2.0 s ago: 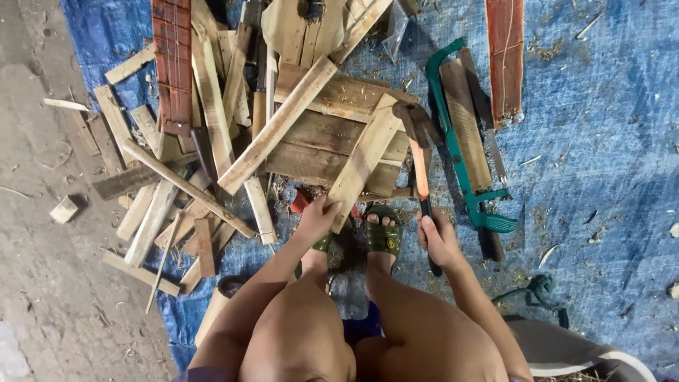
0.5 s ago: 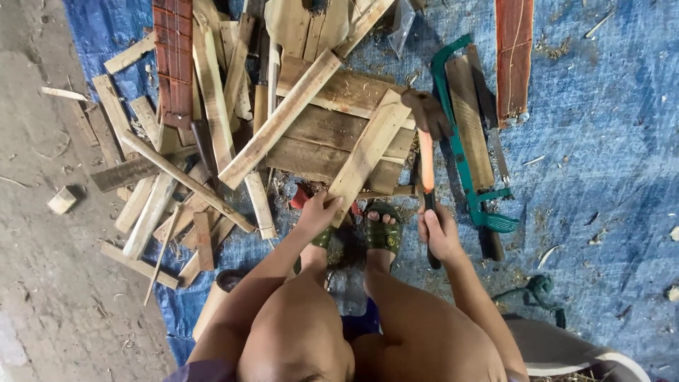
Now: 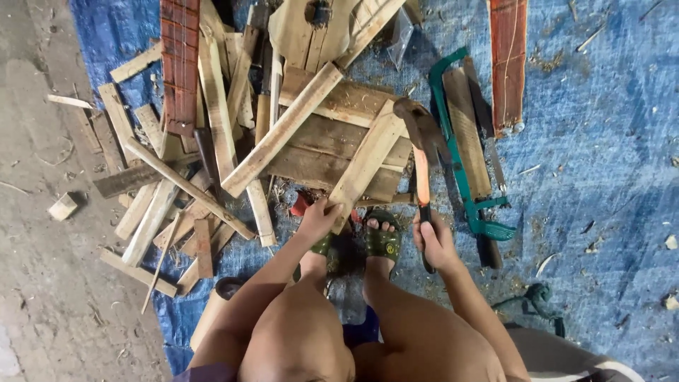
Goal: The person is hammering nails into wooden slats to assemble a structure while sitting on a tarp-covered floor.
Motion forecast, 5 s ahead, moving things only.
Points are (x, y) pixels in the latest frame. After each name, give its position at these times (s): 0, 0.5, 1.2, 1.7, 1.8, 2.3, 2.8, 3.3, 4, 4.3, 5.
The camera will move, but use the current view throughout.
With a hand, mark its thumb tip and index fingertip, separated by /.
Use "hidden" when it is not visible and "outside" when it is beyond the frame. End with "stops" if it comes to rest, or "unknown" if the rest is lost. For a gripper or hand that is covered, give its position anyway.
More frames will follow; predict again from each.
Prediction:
claw hammer with orange and black handle: (422, 180) (433, 169) (427, 176) (435, 181) (419, 179) (436, 181) (424, 187) (420, 180) (424, 178) (447, 181) (460, 180)
right hand: (426, 217)/(414, 221) (434, 207)/(420, 214) (427, 213)/(413, 218) (429, 216)/(415, 220) (426, 209)/(412, 217) (434, 220)/(421, 225) (430, 218)/(415, 228) (430, 207)/(416, 222) (434, 205)/(419, 222) (445, 215)/(427, 221) (456, 219)/(435, 219)

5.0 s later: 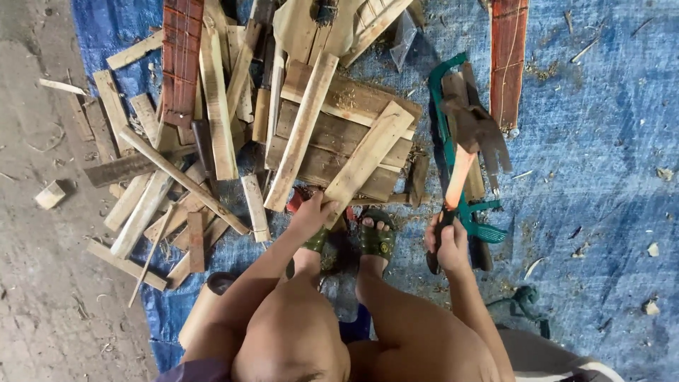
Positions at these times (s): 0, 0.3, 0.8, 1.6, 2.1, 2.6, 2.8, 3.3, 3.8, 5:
claw hammer with orange and black handle: (457, 186) (436, 186) (435, 179) (438, 182) (453, 182) (428, 181) (420, 193) (421, 187) (427, 179) (431, 162)
wide pale wooden slat: (366, 163) (367, 163) (368, 161) (368, 165) (370, 165) (365, 166) (366, 166) (364, 165) (366, 162) (381, 152)
left hand: (339, 205)/(326, 208) (342, 206)/(328, 209) (340, 205)/(329, 207) (339, 208)/(331, 209) (342, 207)/(331, 208) (339, 208)/(329, 209) (340, 207)/(330, 208) (344, 210)/(332, 208) (347, 207)/(335, 204) (380, 204)/(376, 158)
right hand: (452, 224)/(432, 224) (438, 225)/(422, 227) (436, 214)/(423, 223) (437, 219)/(422, 225) (444, 221)/(429, 226) (433, 215)/(421, 226) (430, 225)/(416, 236) (432, 213)/(418, 230) (438, 199)/(425, 223) (430, 206)/(435, 206)

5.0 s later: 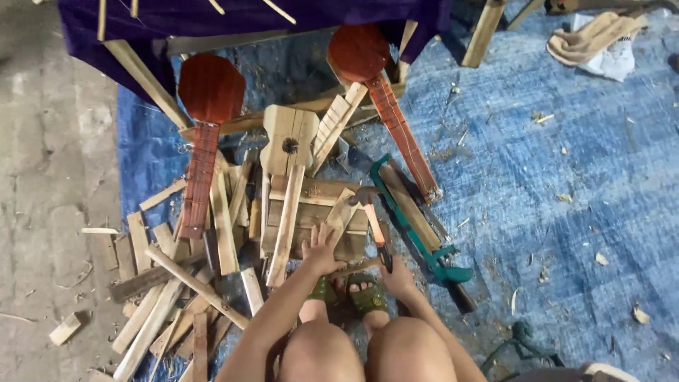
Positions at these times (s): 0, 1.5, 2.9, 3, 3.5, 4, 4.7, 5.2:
claw hammer with orange and black handle: (376, 228) (388, 236) (359, 227) (355, 228) (356, 233) (345, 231) (351, 231) (349, 226)
wide pale wooden slat: (335, 224) (328, 225) (301, 240) (298, 240) (299, 239) (305, 250) (307, 245) (306, 244)
left hand: (345, 263)/(333, 231) (336, 268)/(329, 229) (314, 276)/(289, 243) (311, 278)/(287, 242) (311, 274)/(285, 242) (309, 282)/(293, 244) stops
right hand: (387, 261)/(391, 262) (390, 261)/(398, 251) (366, 257)/(372, 262) (367, 257)/(375, 265) (367, 262)/(374, 265) (362, 257)/(369, 250) (360, 257)/(366, 267) (360, 251)/(368, 257)

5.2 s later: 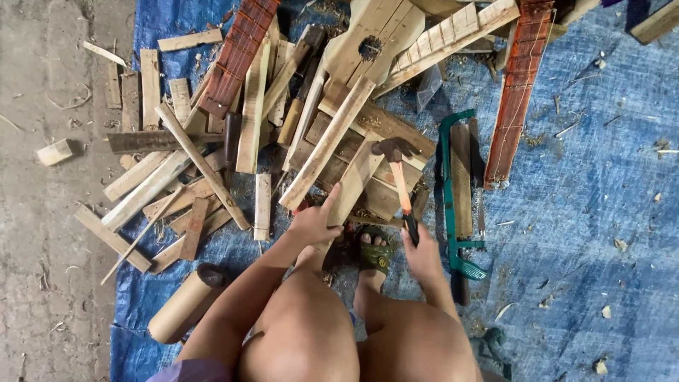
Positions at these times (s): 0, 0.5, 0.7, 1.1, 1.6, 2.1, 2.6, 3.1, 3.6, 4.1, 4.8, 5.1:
claw hammer with orange and black handle: (403, 193) (408, 186) (406, 193) (422, 198) (415, 192) (410, 192) (400, 190) (396, 187) (393, 194) (412, 198) (390, 192) (406, 193)
right hand: (404, 227)/(408, 235) (416, 225)/(424, 223) (412, 233)/(420, 229) (412, 234)/(426, 229) (408, 227)/(413, 232) (404, 224)/(415, 221) (400, 232)/(411, 222) (395, 221)/(404, 217) (395, 227)/(404, 226) (403, 227)/(412, 226) (396, 225)/(407, 217) (401, 223)/(413, 217)

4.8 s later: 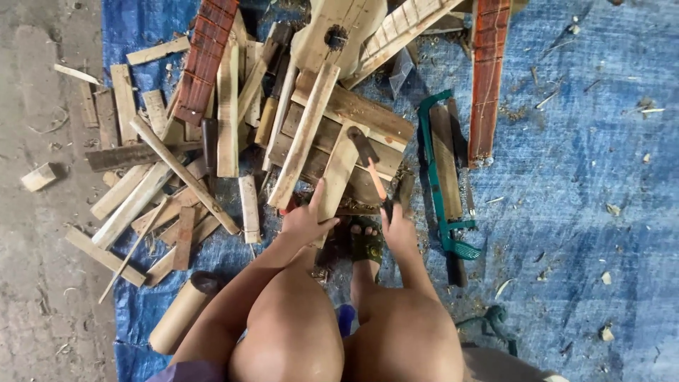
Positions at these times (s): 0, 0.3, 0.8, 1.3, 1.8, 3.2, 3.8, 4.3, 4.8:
claw hammer with orange and black handle: (377, 180) (392, 179) (386, 190) (381, 189) (399, 170) (390, 189) (404, 187) (424, 189) (398, 184)
wide pale wooden slat: (335, 180) (334, 181) (338, 182) (338, 187) (349, 197) (315, 178) (323, 178) (347, 188) (347, 185)
left hand: (338, 221)/(321, 182) (337, 222)/(321, 182) (338, 225)/(322, 186) (341, 229)/(324, 188) (339, 243)/(333, 199) (304, 210)/(312, 161) (306, 212)/(314, 166) (337, 229)/(329, 186) (339, 225)/(329, 183)
right hand: (385, 212)/(396, 203) (390, 209)/(401, 203) (387, 221)/(391, 228) (386, 218)/(389, 225) (388, 196)/(395, 205) (401, 224)/(412, 213) (401, 221)/(404, 227) (415, 223)/(420, 221) (400, 217)/(407, 219)

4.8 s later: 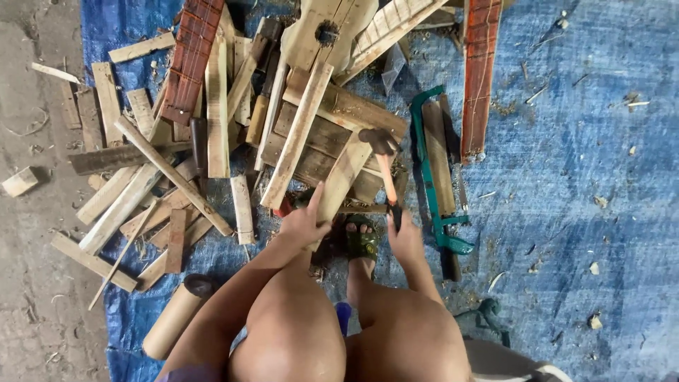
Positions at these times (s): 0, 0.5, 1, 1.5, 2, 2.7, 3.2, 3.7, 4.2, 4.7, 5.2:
claw hammer with orange and black handle: (388, 184) (390, 190) (413, 192) (387, 187) (377, 186) (412, 196) (387, 191) (377, 189) (385, 197) (401, 195) (403, 190)
right hand: (391, 216)/(398, 218) (387, 220)/(392, 225) (399, 221)/(405, 220) (387, 219)/(392, 220) (380, 226)/(391, 215) (402, 225)/(399, 229) (386, 224)/(391, 225) (378, 221)/(385, 220) (382, 228)/(393, 224) (388, 226)/(399, 224) (393, 224)/(402, 221)

